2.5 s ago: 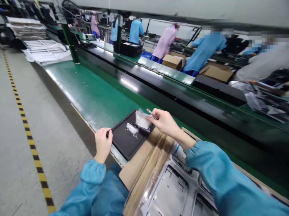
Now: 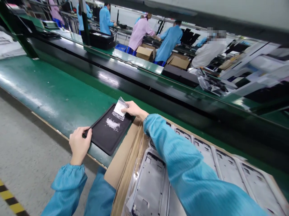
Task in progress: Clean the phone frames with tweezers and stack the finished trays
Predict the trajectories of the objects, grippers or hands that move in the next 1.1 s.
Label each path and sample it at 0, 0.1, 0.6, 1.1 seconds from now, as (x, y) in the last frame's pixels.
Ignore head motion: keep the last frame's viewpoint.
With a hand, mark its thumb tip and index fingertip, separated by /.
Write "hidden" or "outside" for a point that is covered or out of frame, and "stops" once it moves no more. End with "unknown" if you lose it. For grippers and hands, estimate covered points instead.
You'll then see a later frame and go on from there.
small clear plastic bag with white label: (120, 109) (118, 110) (115, 112) (119, 109)
metal tweezers: (125, 103) (123, 104) (118, 106) (123, 101)
right hand: (118, 109)/(120, 109) (117, 109)/(118, 109) (113, 112)/(115, 111) (118, 108)/(119, 109)

